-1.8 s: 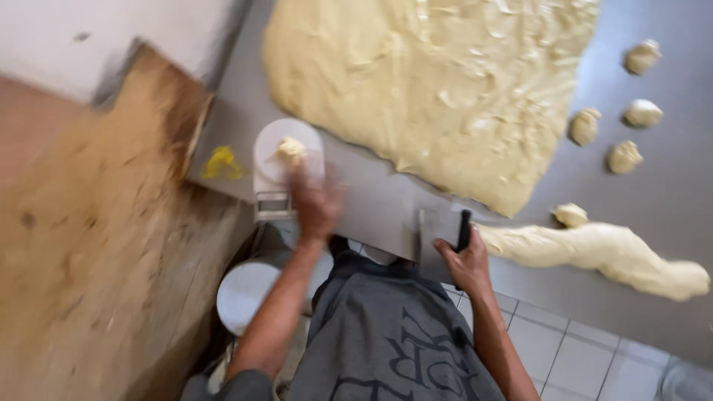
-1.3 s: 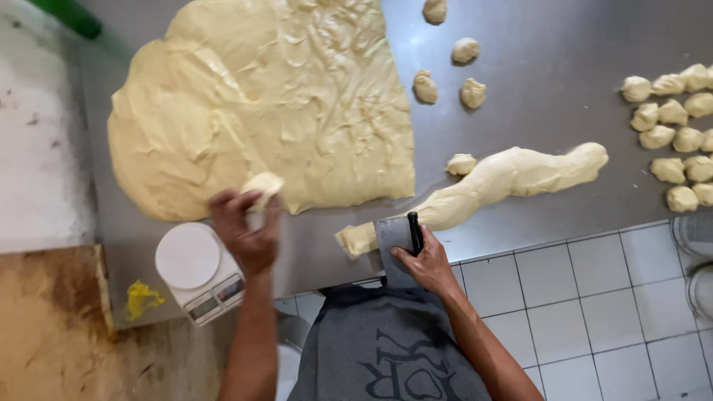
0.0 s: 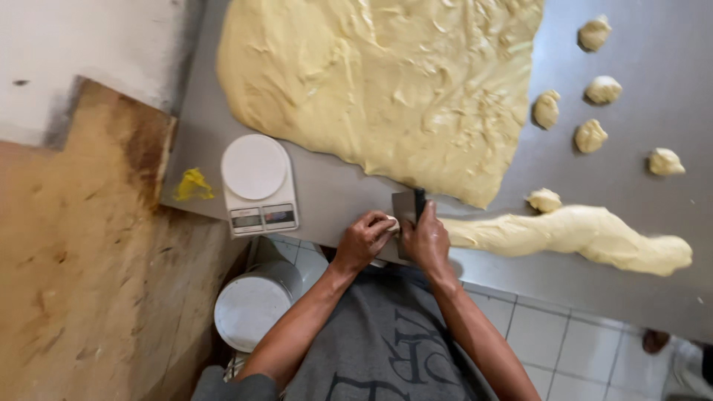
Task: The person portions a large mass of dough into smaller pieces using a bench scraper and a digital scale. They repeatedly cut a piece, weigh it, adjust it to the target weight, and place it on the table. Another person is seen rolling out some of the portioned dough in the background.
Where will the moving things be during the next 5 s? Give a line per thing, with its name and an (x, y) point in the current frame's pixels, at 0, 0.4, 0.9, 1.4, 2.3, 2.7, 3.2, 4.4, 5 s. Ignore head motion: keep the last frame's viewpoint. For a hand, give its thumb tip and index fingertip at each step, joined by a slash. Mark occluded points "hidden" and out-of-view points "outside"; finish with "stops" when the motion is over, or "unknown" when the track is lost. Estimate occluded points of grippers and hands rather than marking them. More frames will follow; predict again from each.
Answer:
metal bench scraper with black handle: (408, 217) (412, 222) (444, 238) (422, 234) (425, 242) (438, 246) (423, 241) (552, 285) (462, 236)
small dough piece: (391, 224) (250, 158) (247, 164) (247, 164) (247, 164) (247, 164) (251, 163) (624, 169) (611, 175)
left hand: (395, 230)/(396, 223) (266, 170)/(254, 145) (421, 235)/(419, 221) (399, 233)/(397, 227) (392, 220)/(399, 205) (416, 225)/(420, 223) (292, 181)/(281, 162) (608, 216)/(643, 197) (427, 240)/(431, 217)
right hand: (403, 223)/(425, 207) (400, 220)/(422, 210) (430, 235)/(449, 226) (414, 235)/(434, 223) (412, 235)/(430, 229) (426, 238)/(446, 232) (411, 240)/(430, 237) (547, 275)/(558, 283) (456, 238)/(474, 229)

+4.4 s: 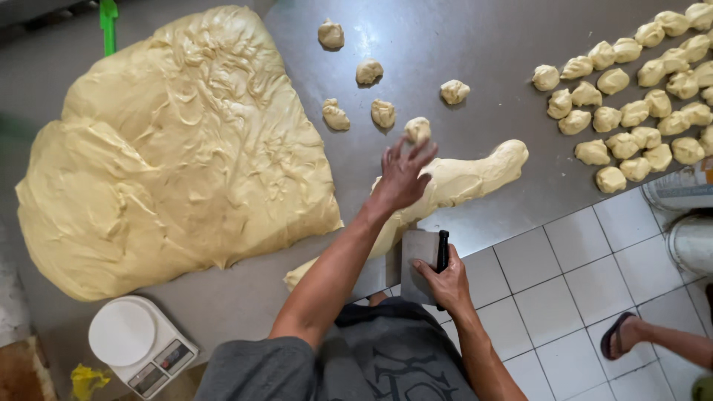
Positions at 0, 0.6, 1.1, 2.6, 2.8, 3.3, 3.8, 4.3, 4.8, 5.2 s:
metal bench scraper with black handle: (423, 263) (333, 270) (309, 274) (325, 288) (296, 302) (159, 344) (143, 330) (203, 282) (382, 270) (378, 267)
small dough piece: hidden (310, 278) (275, 295) (113, 347) (113, 347) (123, 340) (98, 355) (86, 356) (143, 348) (128, 356)
left hand: (428, 176)/(438, 146) (318, 288)/(306, 268) (280, 296)/(274, 288) (268, 297)/(267, 297) (157, 339)/(130, 350) (136, 351)/(129, 348) (129, 378)/(124, 370) outside outside outside
right hand: (412, 259)/(430, 256) (328, 276)/(340, 256) (303, 281)/(316, 253) (314, 293)/(327, 274) (284, 307)/(298, 283) (151, 357)/(161, 323) (142, 346)/(153, 316) (184, 290)/(201, 266) (365, 264)/(387, 255) (365, 265)/(380, 243)

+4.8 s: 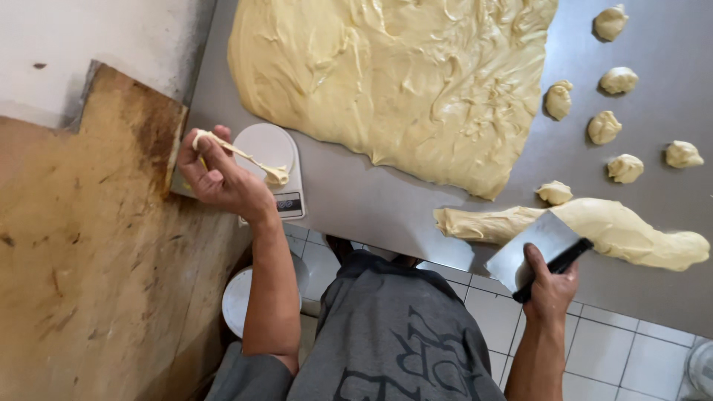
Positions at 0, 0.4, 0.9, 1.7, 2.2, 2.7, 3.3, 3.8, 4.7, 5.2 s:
metal bench scraper with black handle: (538, 256) (534, 251) (530, 250) (479, 250) (450, 238) (437, 230) (465, 236) (455, 240) (515, 264) (546, 268)
small dough piece: (275, 175) (271, 172) (270, 163) (270, 163) (270, 163) (267, 154) (265, 161) (265, 161) (414, 150) (575, 147)
left hand: (202, 143)/(195, 138) (161, 96)/(163, 85) (414, 184)/(413, 180) (446, 231)/(456, 213) (433, 224)/(444, 213) (274, 164)/(275, 154) (444, 229)/(447, 214) (388, 208)/(393, 198) (429, 149)/(424, 149) (539, 204)/(552, 188)
right hand: (526, 241)/(551, 247) (526, 242)/(549, 232) (524, 242)/(550, 231) (466, 242)/(489, 237) (440, 241)/(462, 231) (423, 228)/(448, 222) (451, 227)/(474, 224) (438, 232)/(461, 232) (506, 253)/(525, 257) (537, 257)/(555, 265)

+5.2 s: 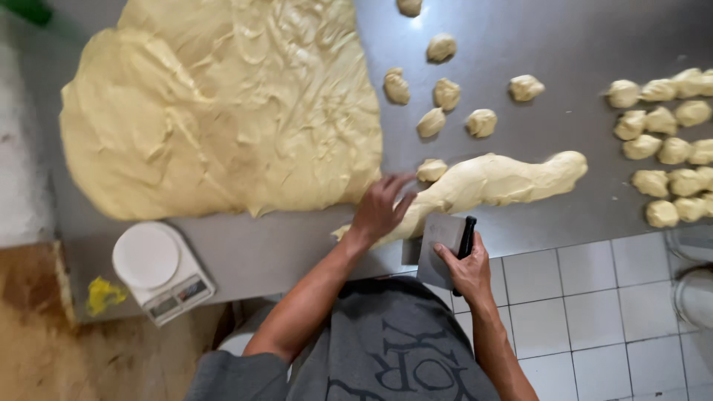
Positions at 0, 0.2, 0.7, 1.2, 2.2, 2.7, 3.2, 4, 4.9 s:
metal bench scraper with black handle: (446, 250) (414, 240) (364, 237) (350, 245) (376, 253) (354, 259) (319, 272) (417, 246) (528, 215)
small dough piece: hidden hidden (351, 247) (159, 258) (158, 256) (158, 256) (158, 256) (248, 198) (544, 111)
left hand: (415, 194)/(418, 175) (379, 256)/(364, 221) (354, 257)/(351, 241) (158, 265)/(143, 253) (356, 253)/(354, 250) (335, 259)/(337, 251) (245, 258)/(238, 256) (262, 203)/(233, 190) (417, 247)/(403, 208)
right hand: (433, 244)/(454, 242) (399, 240)/(420, 228) (360, 249)/(380, 223) (337, 252)/(358, 233) (363, 257)/(384, 241) (337, 259)/(360, 249) (301, 270)/(322, 258) (403, 241)/(423, 236) (520, 210)/(534, 208)

